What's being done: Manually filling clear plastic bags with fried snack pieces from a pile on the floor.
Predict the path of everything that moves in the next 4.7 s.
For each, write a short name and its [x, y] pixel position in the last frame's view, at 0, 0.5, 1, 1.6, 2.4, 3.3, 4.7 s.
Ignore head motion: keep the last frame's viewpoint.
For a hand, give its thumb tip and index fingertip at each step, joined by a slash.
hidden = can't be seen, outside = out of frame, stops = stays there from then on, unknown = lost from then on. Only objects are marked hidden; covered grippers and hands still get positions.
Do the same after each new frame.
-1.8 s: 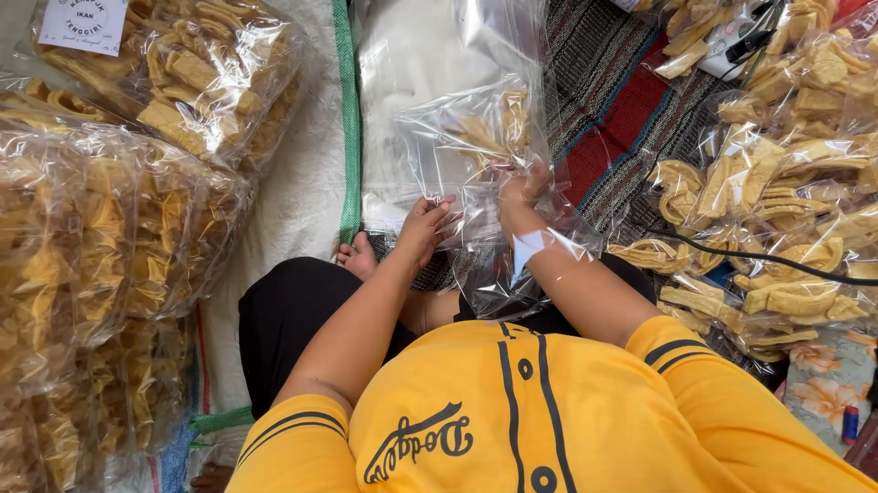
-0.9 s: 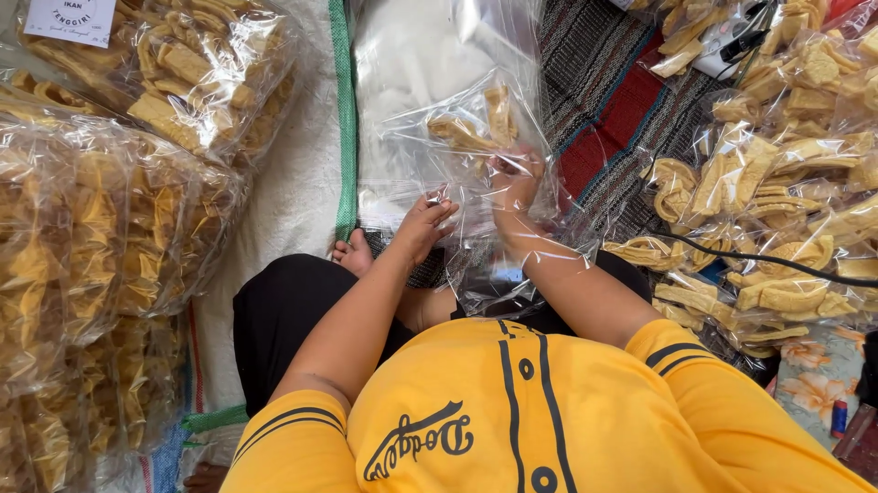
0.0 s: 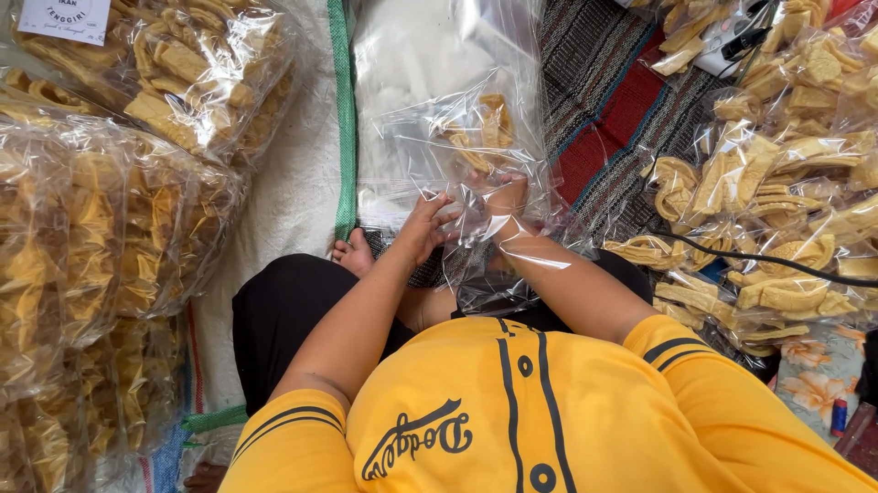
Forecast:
large clear plastic bag: [487, 185] [491, 159] [491, 152] [484, 138] [494, 158] [543, 182] [543, 182]
small snack packet bunch: [483, 134] [490, 90] [485, 77] [490, 66] [504, 85] stops
small packet of curled snacks: [643, 252] [643, 252] [643, 252] [643, 252] [643, 252] [647, 249] [512, 268]
left hand: [446, 196]/[441, 193] [426, 187]/[421, 193] [432, 191]/[427, 199] [436, 194]/[429, 199] [403, 187]/[405, 192] [414, 238]/[414, 229] [530, 279]/[517, 251]
right hand: [508, 171]/[509, 180] [498, 131]/[505, 134] [462, 158]/[488, 120] [475, 163]/[467, 121] [582, 328]/[571, 311] [673, 274]/[663, 237] [625, 229]/[652, 207]

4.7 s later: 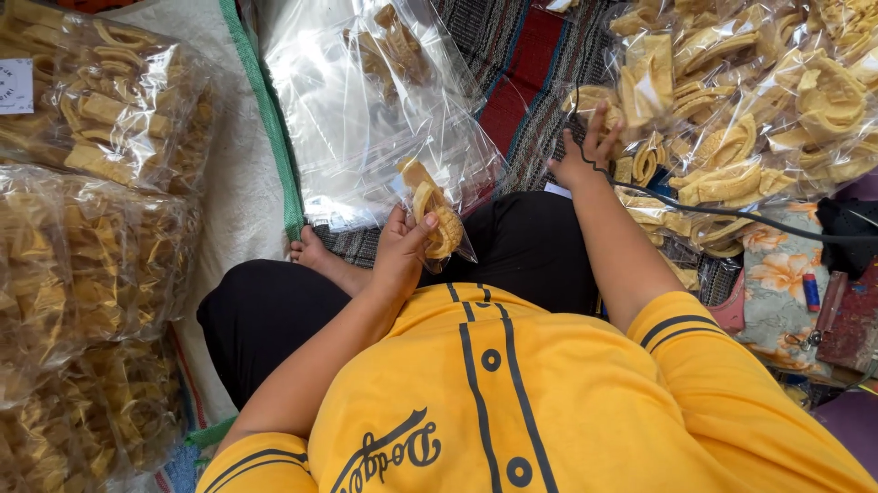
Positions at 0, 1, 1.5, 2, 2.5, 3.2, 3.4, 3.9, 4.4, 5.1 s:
small packet of curled snacks: [431, 212] [420, 206] [421, 201] [423, 202] [438, 188] [419, 203] [411, 205] [414, 206] [408, 199] [408, 195]
small packet of snack strips: [593, 110] [483, 178] [467, 182] [456, 172] [469, 201] [466, 162] [474, 154] [488, 151] [482, 153] [475, 155]
left hand: [435, 212]/[424, 193] [415, 204]/[409, 196] [405, 207]/[411, 196] [421, 227]/[413, 180] [427, 206]/[457, 204] [418, 201]/[409, 182] [419, 205]/[407, 182] [423, 208]/[406, 186] [413, 204]/[401, 189] [402, 197]/[398, 186]
right hand: [549, 159]/[571, 132] [497, 189]/[529, 178] [480, 199]/[490, 190] [478, 196]/[476, 171] [509, 172]/[458, 174] [483, 182]/[479, 155] [492, 175]/[485, 153] [480, 186]/[484, 153] [480, 184]/[482, 154] [478, 186]/[479, 158]

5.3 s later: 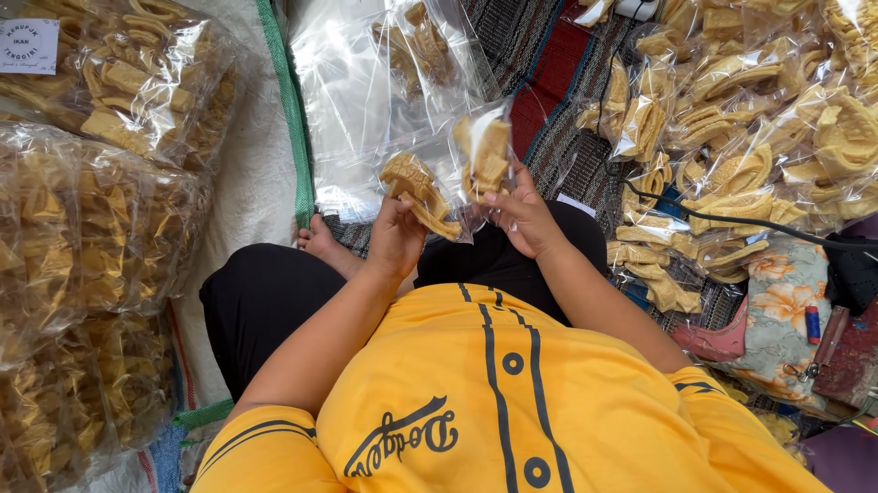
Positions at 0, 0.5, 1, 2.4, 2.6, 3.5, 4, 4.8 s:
large clear plastic bag: [431, 103] [431, 103] [431, 103] [431, 103] [431, 103] [431, 103] [425, 123] [407, 86]
small packet of curled snacks: [417, 192] [416, 195] [415, 196] [418, 198] [439, 178] [545, 213] [502, 254] [393, 119]
small packet of snack strips: [484, 153] [476, 162] [472, 161] [459, 178] [458, 169] [556, 193] [511, 239] [405, 111]
left hand: [411, 202]/[409, 182] [419, 198]/[406, 177] [425, 197]/[411, 184] [428, 196]/[387, 178] [426, 194]/[411, 153] [442, 251]/[448, 235] [418, 213]/[442, 184] [441, 197]/[460, 175]
right hand: [485, 196]/[500, 165] [489, 198]/[491, 164] [489, 199]/[490, 168] [464, 214]/[476, 173] [468, 206]/[477, 161] [562, 265]/[572, 184] [514, 282]/[514, 225] [380, 153]/[412, 127]

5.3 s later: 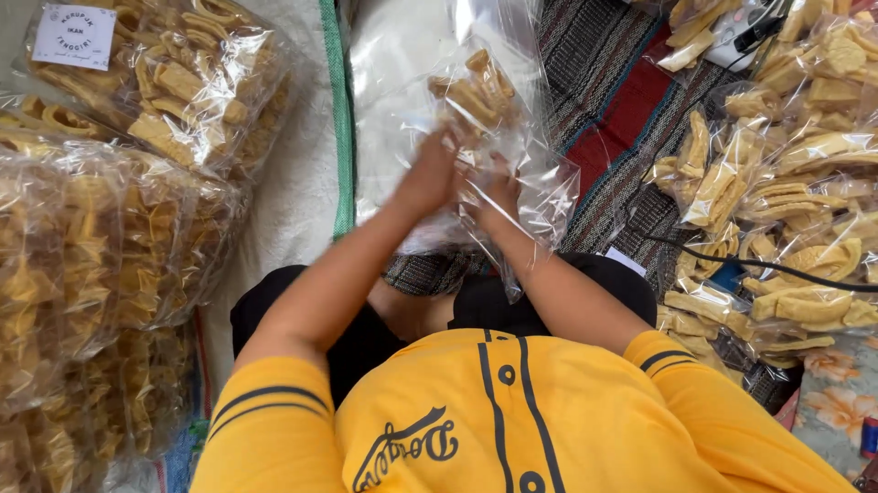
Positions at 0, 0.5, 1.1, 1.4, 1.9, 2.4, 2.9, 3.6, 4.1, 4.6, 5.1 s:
large clear plastic bag: [487, 157] [523, 145] [509, 154] [508, 152] [507, 157] [507, 155] [501, 154] [504, 145] [521, 185] stops
small packet of curled snacks: [461, 110] [483, 124] [459, 118] [451, 110] [449, 117] [463, 100] [457, 93] [458, 100] stops
small packet of snack strips: [473, 107] [496, 111] [482, 107] [475, 101] [472, 104] [485, 97] [480, 92] stops
small packet of curved and flat snacks: [707, 253] [707, 253] [707, 253] [707, 253] [707, 253] [707, 253] [707, 253] [707, 253] [707, 253] [706, 249] [728, 267]
left hand: [461, 174]/[453, 128] [448, 97]/[426, 64] [507, 281]/[494, 291] [476, 248]/[481, 266] [433, 160]/[437, 168] [414, 165]/[422, 177] [426, 170]/[424, 177] [314, 260]/[300, 255] [314, 264]/[310, 266] stops
right hand: [459, 202]/[487, 146] [466, 164]/[510, 135] [479, 151]/[507, 143] [471, 160]/[512, 139] [462, 170]/[456, 148] [458, 163]/[454, 135] [460, 165]/[456, 141] [479, 210]/[483, 169] [611, 303]/[603, 298] [651, 246]/[663, 236] [688, 279]/[723, 292]

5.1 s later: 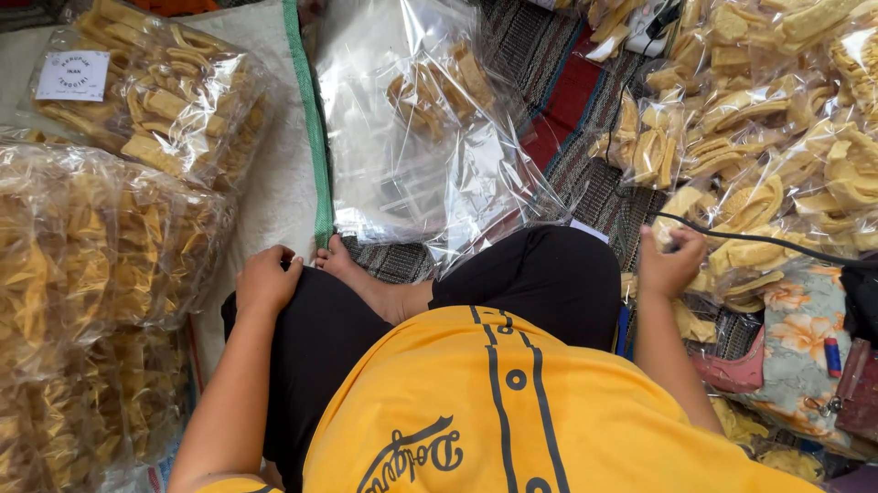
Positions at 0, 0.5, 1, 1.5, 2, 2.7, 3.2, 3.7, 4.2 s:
small packet of curved and flat snacks: [679, 219] [567, 260] [446, 262] [431, 247] [427, 246] [430, 240] [462, 244] [485, 226] [410, 225]
small packet of long snack strips: [656, 148] [656, 148] [656, 148] [656, 148] [652, 159] [630, 254] [483, 239] [496, 218] [485, 238]
left hand: [298, 257]/[290, 257] [326, 247]/[331, 241] [443, 246]/[433, 221] [429, 235]/[419, 220] [433, 235]/[414, 216] [427, 240]/[413, 222] [486, 270]/[503, 255] [457, 247]/[416, 202] [402, 234]/[386, 213]
right hand: [642, 231]/[673, 236] [606, 275]/[595, 233] [490, 264]/[487, 234] [567, 178]/[585, 156] [595, 189]/[624, 168] [629, 285]/[653, 273] [498, 242]/[481, 230] [500, 272]/[500, 216] [488, 284]/[487, 221]

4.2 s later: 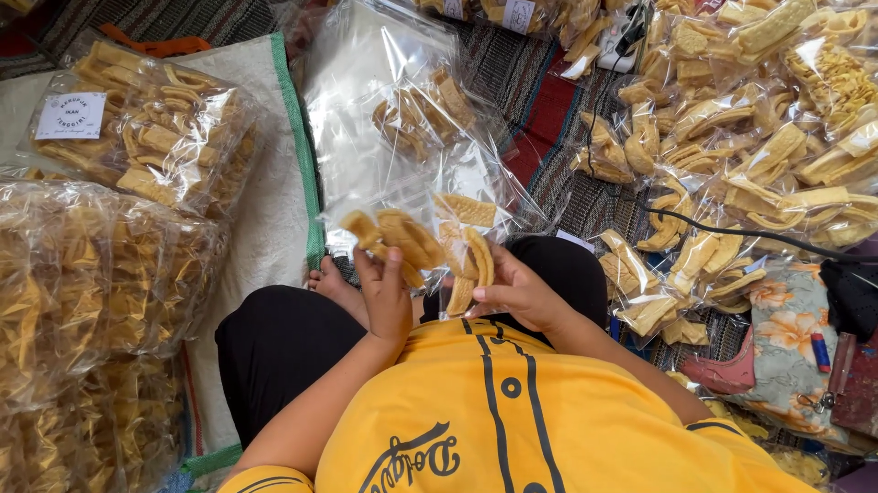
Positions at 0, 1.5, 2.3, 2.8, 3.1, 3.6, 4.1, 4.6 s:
small packet of curved and flat snacks: [395, 244] [420, 242] [445, 228] [407, 235] [453, 242] [568, 261] [575, 251] [558, 259]
small packet of long snack strips: [468, 253] [489, 225] [470, 241] [484, 228] [461, 259] [562, 287] [557, 263] [543, 276]
left hand: [388, 253]/[372, 233] [428, 260]/[402, 226] [432, 264]/[459, 244] [415, 253]/[396, 234] [466, 287]/[440, 247] [464, 296]/[466, 291] [454, 272]/[458, 248] [441, 244]/[456, 223]
right hand: [471, 297]/[468, 237] [492, 251]/[507, 217] [498, 261]/[488, 227] [498, 253]/[512, 218] [457, 293]/[481, 224] [594, 313]/[584, 255] [580, 283]/[611, 242] [577, 301]/[583, 255]

